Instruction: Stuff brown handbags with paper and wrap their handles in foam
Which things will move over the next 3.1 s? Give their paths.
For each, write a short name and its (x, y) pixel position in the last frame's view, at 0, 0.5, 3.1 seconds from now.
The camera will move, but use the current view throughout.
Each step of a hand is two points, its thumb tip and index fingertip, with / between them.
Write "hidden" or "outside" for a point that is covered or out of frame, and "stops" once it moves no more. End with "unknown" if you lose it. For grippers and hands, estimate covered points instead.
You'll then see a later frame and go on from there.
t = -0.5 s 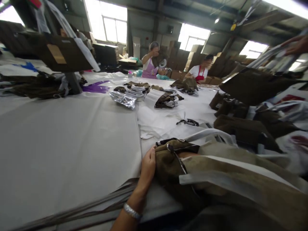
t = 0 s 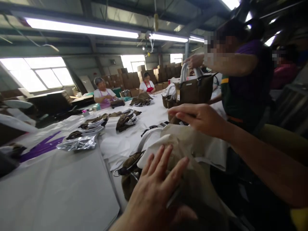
brown handbag with foam-wrapped handles: (137, 180) (155, 183) (154, 178)
crumpled beige stuffing paper: (185, 170) (196, 178) (156, 134)
left hand: (196, 218)/(185, 160) (187, 176)/(198, 141) (160, 145)/(156, 135)
right hand: (180, 117)/(171, 115) (213, 209)/(208, 214) (174, 161)/(168, 157)

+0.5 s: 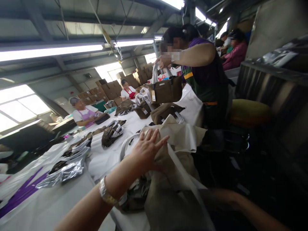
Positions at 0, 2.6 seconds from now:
crumpled beige stuffing paper: (173, 170) (127, 143)
left hand: (163, 172)/(168, 136) (130, 153)/(129, 143)
right hand: (193, 193)/(191, 198) (150, 162)/(143, 161)

